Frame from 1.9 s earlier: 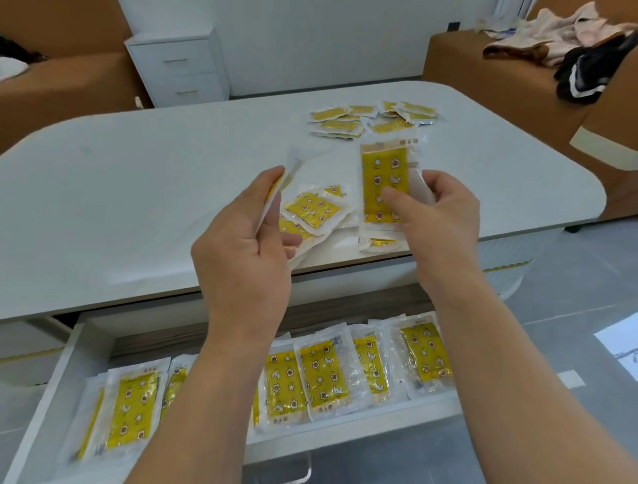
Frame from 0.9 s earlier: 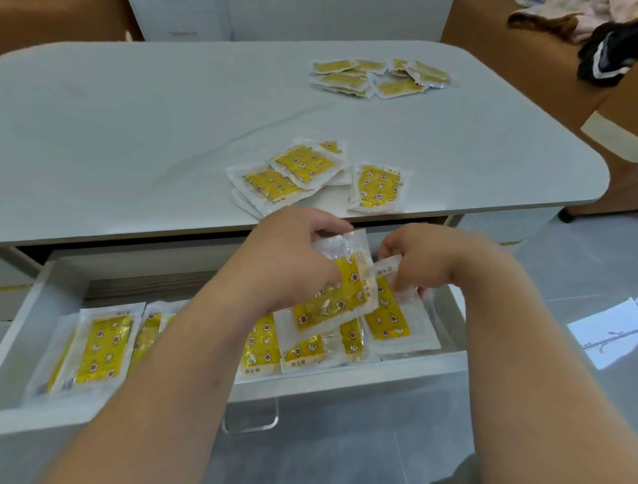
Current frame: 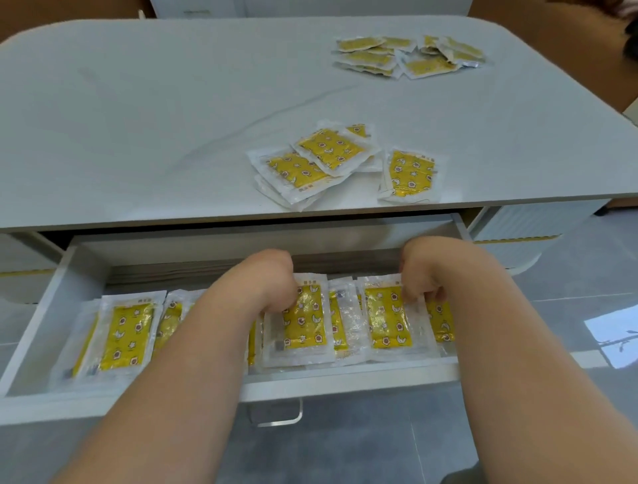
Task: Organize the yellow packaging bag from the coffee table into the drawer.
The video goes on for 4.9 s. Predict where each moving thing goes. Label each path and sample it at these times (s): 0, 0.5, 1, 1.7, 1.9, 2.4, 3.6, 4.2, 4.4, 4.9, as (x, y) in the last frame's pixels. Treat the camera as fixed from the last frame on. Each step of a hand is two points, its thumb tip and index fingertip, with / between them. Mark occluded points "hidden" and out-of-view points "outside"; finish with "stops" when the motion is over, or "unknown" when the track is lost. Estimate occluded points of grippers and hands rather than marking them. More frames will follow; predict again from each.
yellow packaging bag: (295, 171) (295, 171) (295, 171) (292, 172) (294, 174) (260, 171) (88, 336) (92, 353) (77, 352) (77, 352)
yellow packaging bag: (412, 174) (412, 174) (412, 174) (407, 198) (409, 190) (404, 160) (207, 331) (246, 330) stops
left hand: (286, 295)/(289, 282) (328, 181)/(331, 254) (299, 188)/(322, 245) (303, 187)/(309, 214) (295, 190)/(302, 203) (225, 179)/(227, 211) (92, 349)/(115, 325) (138, 338)/(110, 339) (173, 284)/(141, 295) (288, 239)/(284, 173)
right hand: (410, 296)/(410, 285) (410, 244)/(403, 245) (418, 185)/(408, 254) (413, 192)/(416, 213) (416, 185)/(420, 199) (424, 143)/(429, 142) (225, 289)/(221, 287) (260, 295)/(264, 283) (243, 252)/(258, 257) (346, 216)/(351, 145)

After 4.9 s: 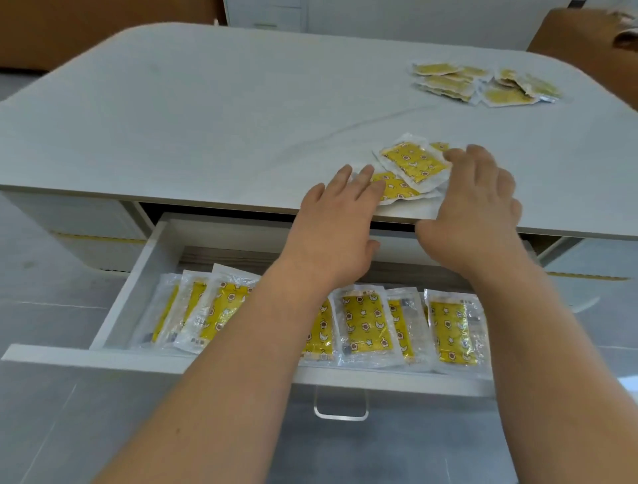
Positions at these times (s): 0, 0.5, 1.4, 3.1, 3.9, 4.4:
yellow packaging bag: (395, 187) (382, 197) (322, 211) (176, 302) stops
yellow packaging bag: (415, 162) (410, 180) (374, 206) (199, 289) (225, 311) (225, 311)
left hand: (375, 241)/(379, 179) (386, 202)/(370, 208) (328, 207)/(342, 153) (121, 241)/(145, 238) (200, 244)/(201, 264) (417, 178)/(416, 181)
right hand: (434, 227)/(448, 161) (422, 205)/(413, 198) (372, 193)/(391, 153) (228, 260)/(199, 250) (264, 228)/(264, 230) (475, 195)/(473, 189)

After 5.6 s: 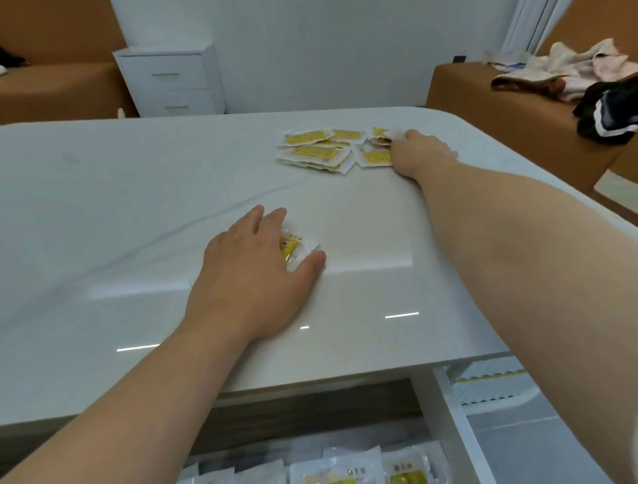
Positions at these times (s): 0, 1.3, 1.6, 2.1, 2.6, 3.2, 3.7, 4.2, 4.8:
yellow packaging bag: (289, 247) (81, 434) outside outside outside outside outside hidden hidden
yellow packaging bag: (397, 137) (271, 260) (207, 334) outside outside outside outside stops
yellow packaging bag: hidden (327, 301) (320, 304) (306, 310) (288, 318) (288, 318) (288, 318) (335, 301) (319, 284)
yellow packaging bag: (377, 157) (377, 157) (377, 157) (377, 157) (377, 157) (377, 157) (377, 157) (377, 157) (367, 178)
left hand: (320, 245)/(285, 202) (123, 375)/(62, 289) outside/(77, 479) outside outside outside outside (349, 289)/(327, 266) (337, 273)/(303, 263)
right hand: (398, 143)/(412, 141) (253, 284)/(301, 212) (232, 348)/(244, 309) outside/(168, 439) outside/(105, 476) outside (191, 463)/outside (424, 204)/(433, 187) (367, 188)/(390, 174)

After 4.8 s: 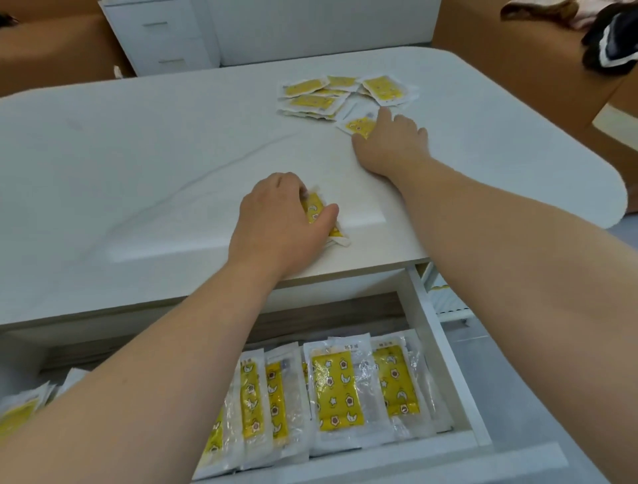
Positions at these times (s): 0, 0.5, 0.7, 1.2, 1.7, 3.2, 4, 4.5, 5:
yellow packaging bag: (319, 214) (296, 253) (273, 279) (280, 384) (304, 380) (368, 401) (371, 381) stops
yellow packaging bag: (361, 125) (350, 178) (372, 204) (362, 339) (417, 379) (406, 379) (408, 371) stops
yellow packaging bag: (384, 89) (384, 89) (384, 89) (384, 89) (384, 89) (384, 89) (384, 89) (384, 89) (372, 82)
yellow packaging bag: (312, 102) (312, 102) (312, 102) (312, 102) (312, 102) (312, 102) (312, 102) (312, 102) (325, 104)
left hand: (332, 202)/(305, 198) (313, 226)/(260, 200) (270, 250)/(248, 221) (290, 371)/(297, 358) (309, 361)/(321, 341) (365, 387)/(375, 356) (366, 318)/(371, 307) (320, 125)/(302, 110) (327, 73)/(297, 69)
right hand: (360, 133)/(382, 119) (383, 191)/(375, 185) (405, 214)/(403, 226) (374, 312)/(395, 338) (423, 358)/(422, 360) (413, 331)/(418, 333) (427, 296)/(421, 300) (395, 125)/(429, 99) (354, 73)/(371, 51)

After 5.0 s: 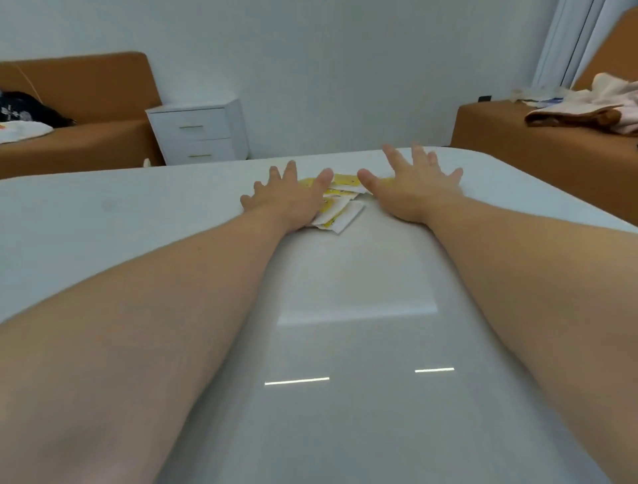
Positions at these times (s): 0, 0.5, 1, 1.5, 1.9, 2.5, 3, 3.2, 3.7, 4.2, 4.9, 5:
yellow packaging bag: (308, 184) (307, 191) (205, 278) (104, 336) hidden hidden hidden outside outside hidden hidden hidden
yellow packaging bag: (387, 183) (355, 199) (286, 306) (228, 387) hidden hidden hidden hidden hidden hidden hidden hidden
yellow packaging bag: (325, 206) (327, 224) (249, 352) (113, 393) (113, 393) (113, 393) (113, 393) (113, 393) (113, 393) (113, 393) (83, 428) (62, 455)
yellow packaging bag: hidden hidden hidden hidden outside outside outside outside outside outside (242, 482) outside
yellow packaging bag: (342, 218) (344, 235) (227, 443) hidden hidden hidden hidden hidden hidden hidden hidden hidden
yellow packaging bag: (346, 181) (334, 186) (242, 274) (213, 309) stops
left hand: (327, 171)/(294, 165) (338, 202)/(323, 181) (250, 323)/(240, 265) (100, 337)/(82, 383) unknown
right hand: (362, 172)/(385, 148) (341, 204)/(351, 188) (268, 320)/(289, 265) (267, 345)/(274, 350) unknown

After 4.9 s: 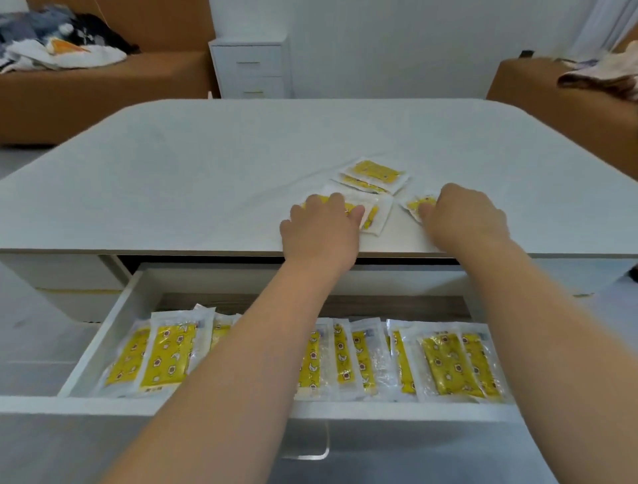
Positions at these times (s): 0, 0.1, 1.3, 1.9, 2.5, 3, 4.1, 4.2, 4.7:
yellow packaging bag: (339, 206) (333, 213) (326, 241) (322, 280) (372, 311) (442, 358) (436, 355) stops
yellow packaging bag: (422, 207) (426, 210) (431, 271) (377, 360) (375, 367) stops
yellow packaging bag: (370, 214) (370, 214) (370, 214) (370, 214) (370, 214) (357, 211) (357, 325) (351, 348) (312, 357)
left hand: (355, 208)/(336, 215) (339, 221)/(323, 217) (328, 252)/(308, 240) (317, 257)/(332, 257) (366, 295)/(356, 275) (384, 252)/(362, 215) (357, 286)/(366, 283) (356, 311)/(365, 309) (322, 316)/(325, 294)
right hand: (427, 204)/(442, 211) (431, 212)/(449, 211) (419, 255)/(429, 243) (389, 346)/(372, 318) (383, 264)/(377, 279) (435, 348)/(448, 323) (370, 182)/(382, 177) (374, 187)/(384, 177) (400, 162)/(398, 165)

